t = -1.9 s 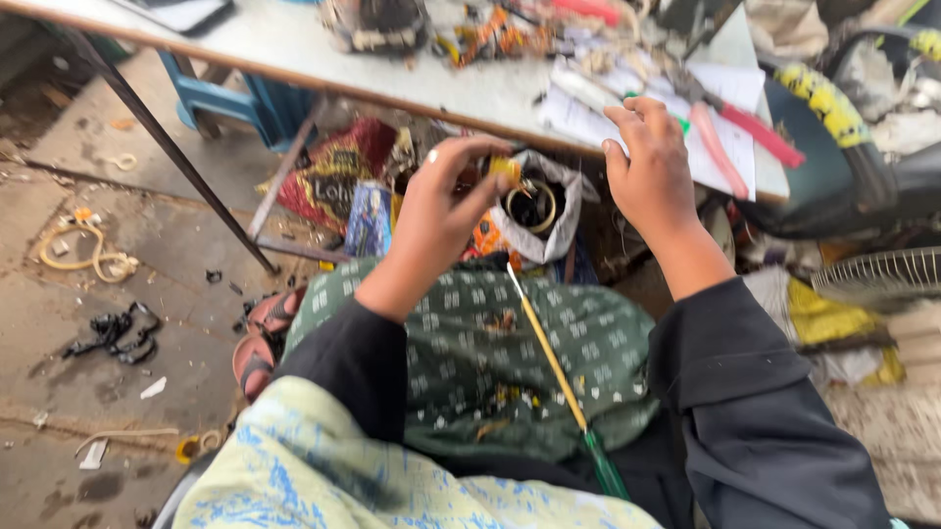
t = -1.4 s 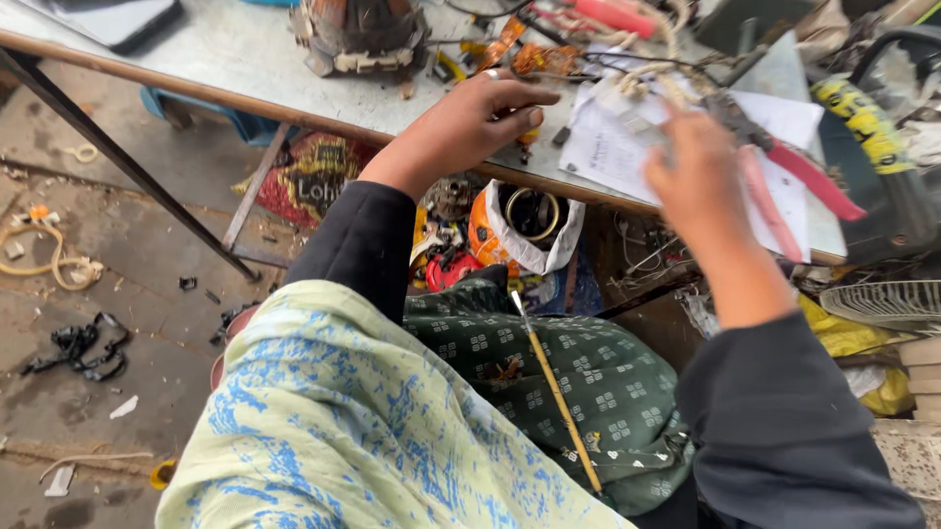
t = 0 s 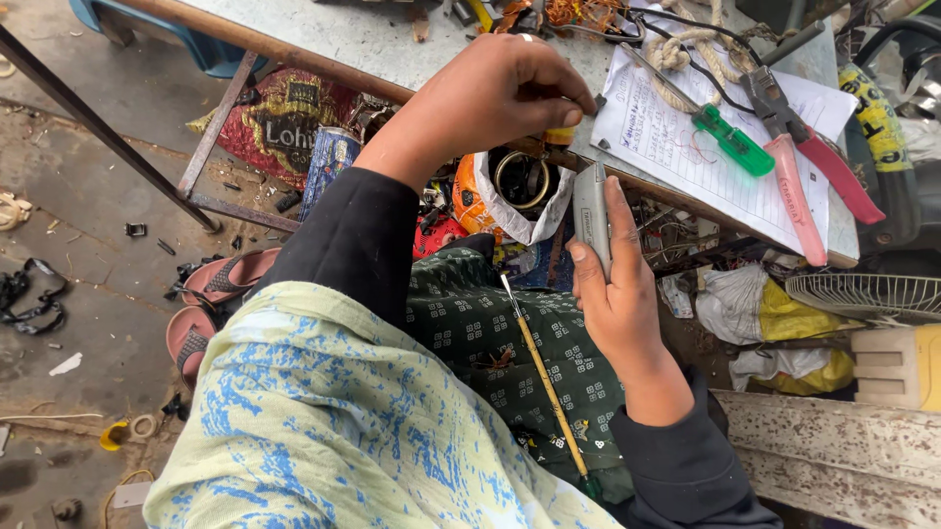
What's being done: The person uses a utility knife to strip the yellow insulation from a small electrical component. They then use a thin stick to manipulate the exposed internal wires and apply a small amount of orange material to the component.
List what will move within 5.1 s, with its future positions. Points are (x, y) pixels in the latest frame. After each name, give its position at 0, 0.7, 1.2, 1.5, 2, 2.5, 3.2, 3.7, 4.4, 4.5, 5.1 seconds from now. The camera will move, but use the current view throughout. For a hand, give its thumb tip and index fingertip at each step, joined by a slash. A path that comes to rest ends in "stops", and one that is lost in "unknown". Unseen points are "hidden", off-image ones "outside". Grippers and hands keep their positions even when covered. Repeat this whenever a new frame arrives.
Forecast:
small yellow-taped electrical coil: (560, 132) (564, 138) (563, 131) (565, 125) (561, 116) (562, 122) (557, 110) (562, 118) (559, 118) (556, 118) (559, 110)
gray utility knife: (591, 220) (583, 205) (580, 210) (577, 199) (572, 194) (571, 202) (582, 225) (569, 193) (565, 216) (567, 210) (561, 186)
left hand: (578, 121)/(588, 103) (588, 120)/(590, 94) (574, 138)/(586, 103) (572, 143)/(583, 105) (570, 136)/(583, 105) (566, 139)/(591, 108) (558, 117)/(575, 89) (565, 130)/(585, 99) (564, 116)/(580, 91) (563, 119)/(578, 94) (558, 126)/(575, 97)
right hand: (576, 248)/(610, 183) (573, 232)/(602, 171) (569, 236)/(597, 175) (566, 232)/(593, 165) (560, 228)/(586, 161) (558, 231)/(587, 162) (568, 255)/(594, 183) (558, 225)/(585, 158) (552, 242)/(585, 181) (553, 232)/(587, 169) (555, 231)/(577, 171)

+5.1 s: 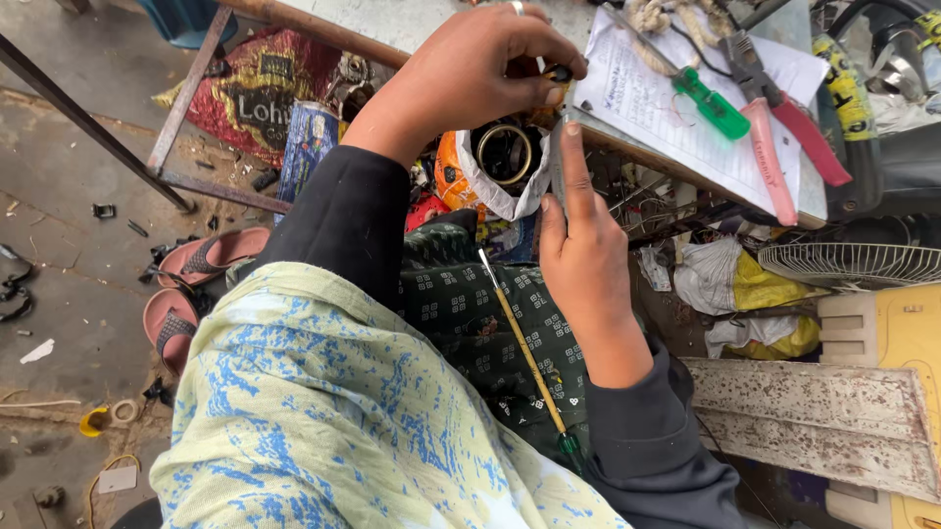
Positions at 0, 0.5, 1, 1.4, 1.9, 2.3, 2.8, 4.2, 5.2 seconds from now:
gray utility knife: (559, 165) (575, 198) (577, 175) (569, 172) (552, 203) (542, 221) (585, 181) (565, 165) (565, 149)
left hand: (558, 100)/(576, 69) (558, 96)/(587, 64) (562, 104)/(590, 74) (565, 113)/(589, 80) (563, 94)/(586, 65) (553, 86)/(577, 60) (567, 89)/(575, 70) (565, 72)/(559, 42) (558, 64)/(552, 35)
right hand: (552, 211)/(576, 148) (561, 224)/(583, 149) (564, 210)/(587, 136) (561, 209)/(581, 131) (527, 248)/(522, 194) (533, 250)/(544, 182) (566, 203)/(604, 140) (548, 182)/(589, 122) (549, 179)/(592, 107)

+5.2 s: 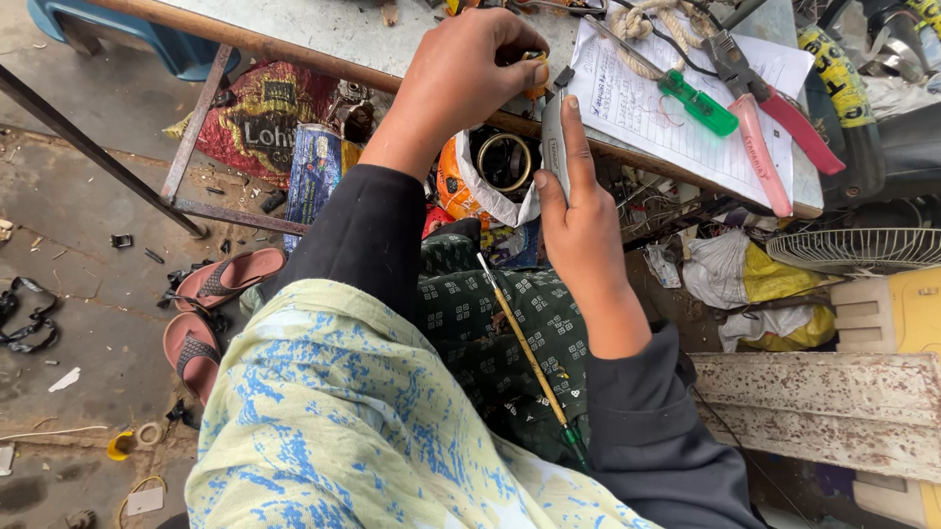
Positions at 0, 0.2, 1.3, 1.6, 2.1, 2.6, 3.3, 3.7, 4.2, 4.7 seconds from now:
small yellow-taped electrical coil: (535, 76) (535, 75) (510, 3) outside (533, 62) (600, 343) (566, 352) (537, 407) (523, 422) (537, 501)
gray utility knife: (554, 148) (553, 148) (636, 98) (653, 59) (625, 83) stops
long yellow screwdriver with green handle: (537, 369) (537, 369) (537, 369) (537, 369) (537, 369) (537, 369) (537, 369) (556, 341) (561, 368) (587, 441)
left hand: (542, 69)/(534, 43) (540, 70)/(534, 43) (510, 2)/outside outside (533, 84)/(505, 32) (591, 362)/(577, 295) (582, 389)/(564, 338) (528, 421)/(544, 387) (508, 455)/(514, 435) outside/(535, 524)
right hand: (540, 175)/(574, 106) (537, 175)/(573, 105) (679, 86)/(630, 113) (662, 70)/(662, 29) (603, 152)/(608, 136) (643, 369)/(648, 350) (582, 375)/(583, 336) (581, 416)/(564, 380) (608, 441)/(582, 399) outside/(626, 502)

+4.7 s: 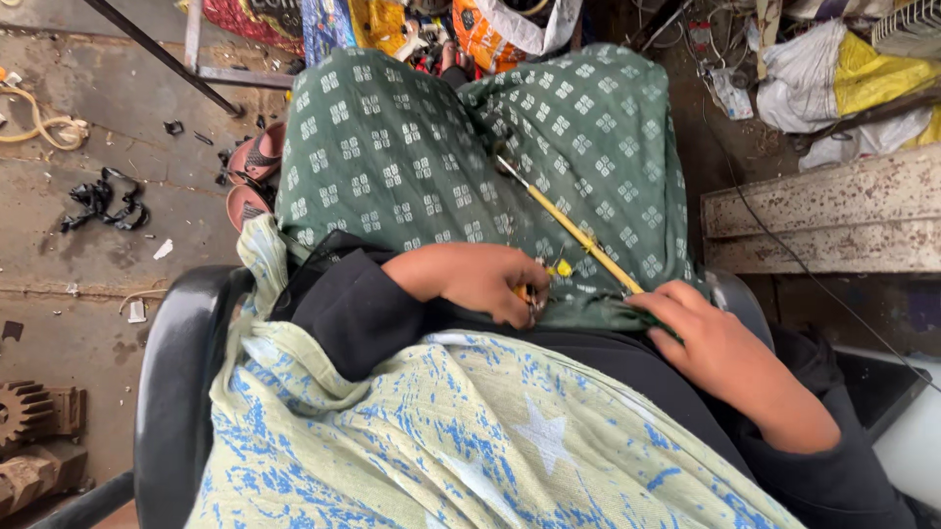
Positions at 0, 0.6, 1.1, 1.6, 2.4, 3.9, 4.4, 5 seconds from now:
small yellow-taped electrical coil: (528, 294) (521, 257) (519, 261) hidden hidden (501, 142) (490, 136) (507, 152)
long yellow screwdriver with green handle: (598, 254) (624, 260) (627, 267) (628, 266) (608, 270) (610, 293) (624, 263) (631, 269)
left hand: (525, 325)/(529, 318) (541, 286)/(522, 274) (537, 289)/(523, 271) (512, 187)/(528, 174) (481, 68)/(493, 49) (493, 150)/(509, 130) (490, 145)/(500, 126) (506, 159)/(517, 143)
right hand: (653, 338)/(634, 299) (673, 349)/(656, 307) (679, 345)/(660, 310) (670, 347)/(655, 312) (655, 357)/(635, 321) (650, 360)/(631, 335) (671, 350)/(661, 325) (660, 336)/(650, 313)

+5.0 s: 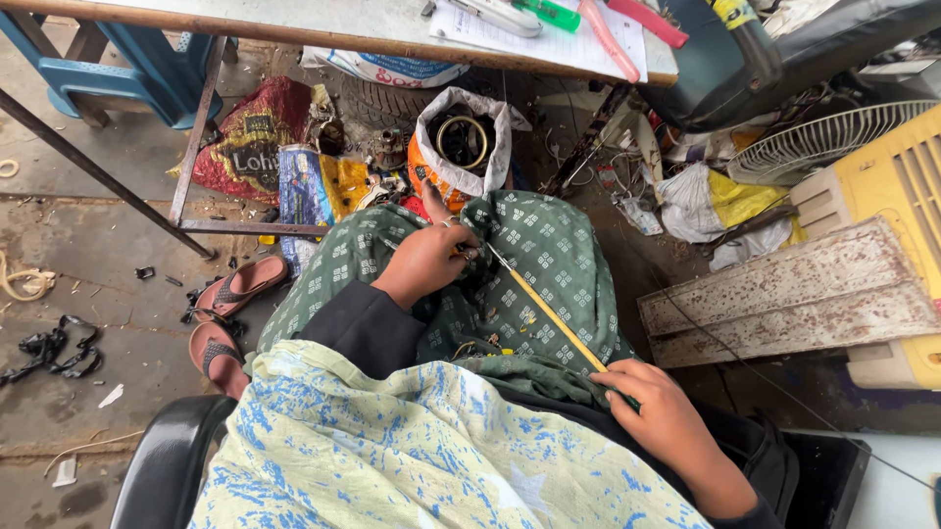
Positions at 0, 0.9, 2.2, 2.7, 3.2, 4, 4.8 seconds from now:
small yellow-taped electrical coil: (465, 251) (396, 213) (382, 241) (391, 222) (376, 211) (467, 247) (470, 246)
long yellow screwdriver with green handle: (568, 332) (520, 298) stops
left hand: (464, 257)/(472, 244) (413, 215)/(414, 204) (401, 212)/(402, 205) (401, 221)/(397, 210) (401, 218)/(378, 168) (486, 264)/(469, 185) (485, 259)/(476, 191)
right hand: (608, 397)/(597, 377) (508, 216)/(495, 182) (465, 297)/(448, 285) (460, 286)/(443, 275) (450, 5)/outside (488, 244)/(486, 236) (497, 260)/(493, 246)

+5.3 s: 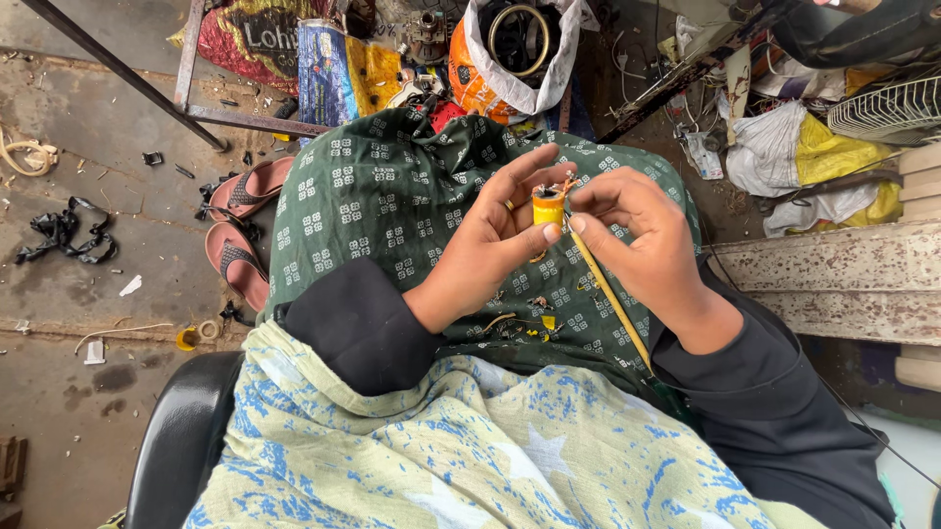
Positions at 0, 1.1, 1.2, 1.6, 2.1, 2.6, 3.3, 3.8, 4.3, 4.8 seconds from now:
small yellow-taped electrical coil: (548, 207) (556, 219) (556, 219) (563, 221) (560, 213) (554, 216) (550, 214) (548, 204) (540, 208) (523, 180)
strip of yellow insulation tape: hidden hidden hidden hidden hidden (579, 214) (597, 201) (582, 213) (600, 222) (564, 246)
left hand: (553, 229)/(551, 149) (562, 248)/(565, 199) (564, 250)/(565, 200) (564, 251)/(570, 202) (558, 238)/(563, 189) (558, 226)/(571, 188) (547, 218)/(566, 182) (552, 220)/(546, 173) (557, 221)/(549, 159) (520, 188)/(531, 145)
right hand: (581, 223)/(579, 205) (577, 224)/(585, 214) (579, 222)/(588, 214) (596, 216)/(606, 209) (584, 210)/(582, 203) (592, 202)/(585, 200) (637, 178)/(620, 175) (562, 229)/(560, 198) (577, 219)/(577, 212) (575, 238)/(555, 227)

